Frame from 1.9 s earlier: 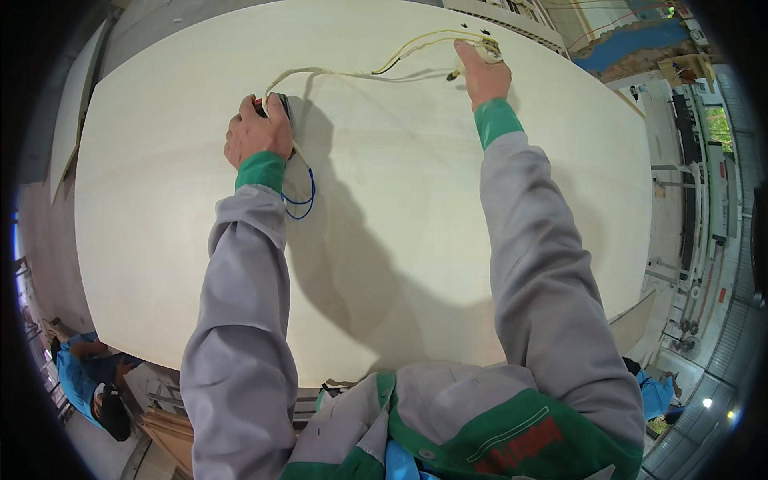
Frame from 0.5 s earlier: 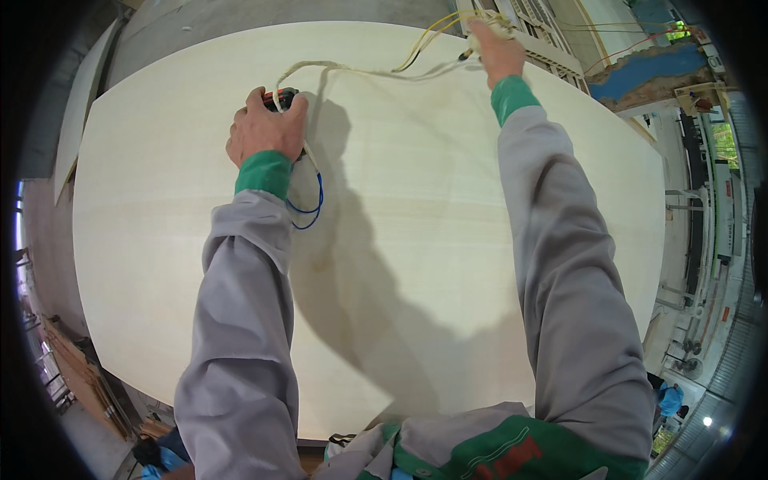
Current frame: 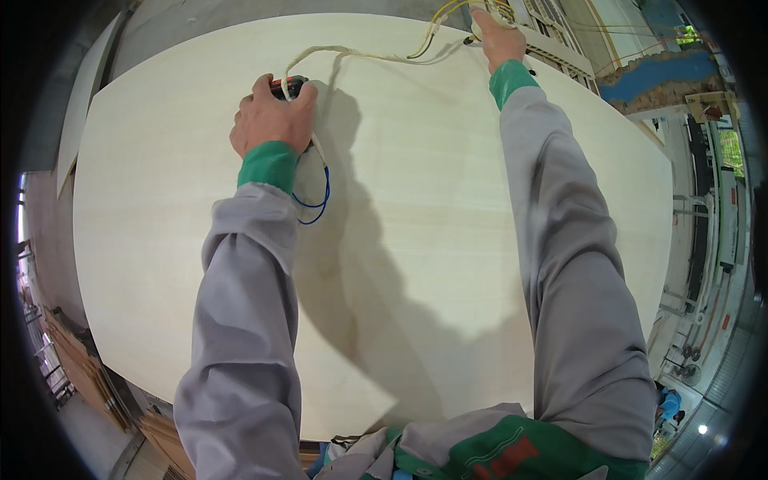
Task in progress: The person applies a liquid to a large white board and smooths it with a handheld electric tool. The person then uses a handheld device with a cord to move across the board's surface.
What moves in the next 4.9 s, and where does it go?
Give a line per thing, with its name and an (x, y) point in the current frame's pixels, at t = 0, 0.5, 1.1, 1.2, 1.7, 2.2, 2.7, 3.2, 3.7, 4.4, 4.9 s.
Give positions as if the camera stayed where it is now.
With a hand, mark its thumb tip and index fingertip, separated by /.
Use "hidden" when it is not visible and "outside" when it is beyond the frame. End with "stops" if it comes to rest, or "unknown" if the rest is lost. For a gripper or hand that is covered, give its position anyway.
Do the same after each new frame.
black and red battery pack: (292, 101) (302, 105) (171, 304) (167, 298) (176, 283) (175, 289) (177, 286) (178, 290) (188, 258) (196, 236) (193, 235)
white wired handheld tool with nozzle: (490, 24) (524, 210) (373, 396) (344, 406) (321, 410) (316, 414) (307, 393) (308, 370) (317, 330) (328, 281) (331, 248)
left hand: (306, 91)/(264, 83) (316, 96)/(282, 84) (167, 299)/(149, 274) (162, 291)/(146, 267) (157, 275)/(154, 254) (155, 281)/(153, 261) (157, 279)/(155, 259) (157, 281)/(156, 263) (170, 249)/(169, 233) (176, 222)/(175, 210) (175, 224)/(173, 213)
right hand: (480, 7)/(490, 17) (528, 187)/(517, 180) (350, 391)/(354, 383) (319, 403)/(326, 397) (291, 406)/(306, 402) (286, 409)/(302, 404) (282, 387)/(299, 382) (278, 361)/(296, 353) (294, 320)/(310, 315) (301, 269)/(321, 268) (295, 244)/(314, 239)

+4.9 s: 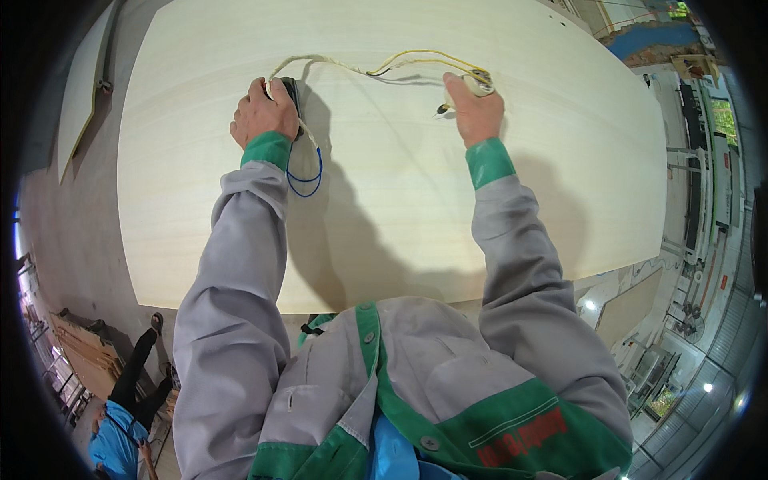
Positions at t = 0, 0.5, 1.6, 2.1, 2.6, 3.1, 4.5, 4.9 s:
black and red battery pack: (287, 102) (285, 101) (285, 94) (286, 91) (288, 89) (286, 88) (285, 83) (282, 76)
white wired handheld tool with nozzle: (472, 89) (460, 91) (455, 60) (466, 30) (456, 33) (455, 22) outside (501, 75)
left hand: (274, 82)/(258, 84) (273, 80)/(256, 82) (273, 74)/(256, 78) (273, 72)/(257, 75) (274, 70)/(256, 73) (273, 69)/(256, 72) (275, 63)/(254, 68) (294, 57)/(260, 53)
right hand: (441, 83)/(448, 88) (439, 77)/(445, 85) (430, 53)/(443, 59) (442, 20)/(447, 22) (435, 20)/(444, 24) (432, 11)/(443, 14) outside (479, 61)/(484, 64)

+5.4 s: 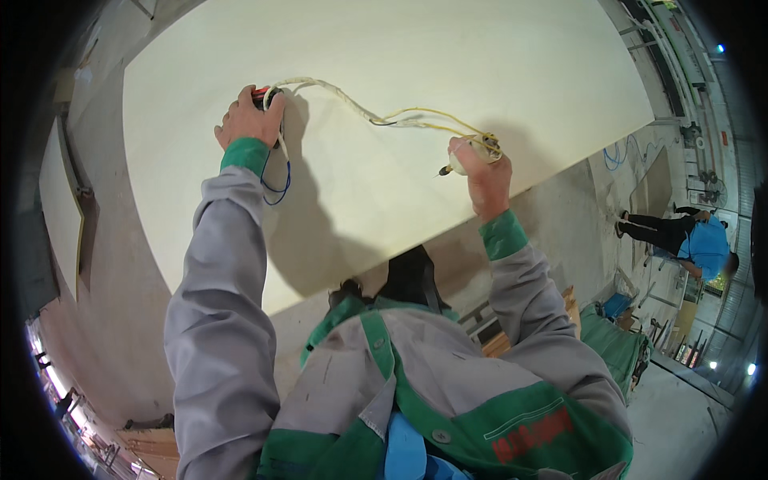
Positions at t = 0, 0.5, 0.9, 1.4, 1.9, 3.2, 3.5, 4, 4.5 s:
black and red battery pack: (266, 110) (261, 86) (277, 100) (278, 111) (279, 108) (270, 114) (270, 113) stops
white wired handheld tool with nozzle: (475, 152) (485, 74) (466, 107) (455, 103) (454, 77) (425, 66) (414, 54) (419, 25) (404, 36)
left hand: (281, 97)/(249, 90) (271, 63)/(234, 70) (267, 78)/(246, 87) (266, 92)/(249, 100) (266, 93)/(249, 100) (253, 100)/(236, 109) (252, 99)/(235, 108) (265, 95)/(238, 110) (275, 95)/(236, 107)
right hand: (455, 140)/(456, 144) (458, 71)/(461, 75) (440, 111)/(447, 116) (430, 102)/(435, 105) (428, 74)/(430, 76) (400, 63)/(412, 69) (389, 58)/(399, 62) (392, 29)/(397, 33) (379, 32)/(389, 36)

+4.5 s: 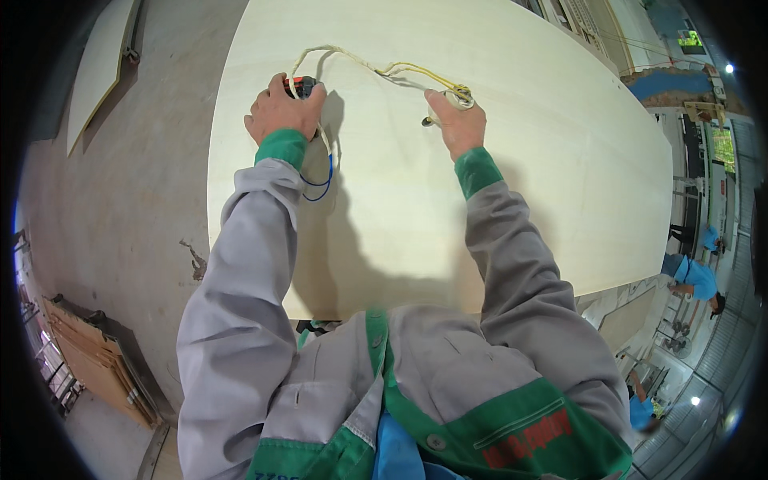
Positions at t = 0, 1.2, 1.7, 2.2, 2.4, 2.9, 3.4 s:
black and red battery pack: (304, 97) (301, 79) stops
white wired handheld tool with nozzle: (452, 103) (456, 57) (461, 40) (442, 37) (450, 23) (450, 16) outside
left hand: (315, 90)/(280, 79) (316, 73)/(280, 65) stops
right hand: (433, 87)/(440, 96) (433, 47)/(441, 58) (434, 30)/(439, 38) (420, 32)/(434, 39) (425, 15)/(436, 22) (426, 4)/(435, 12) outside

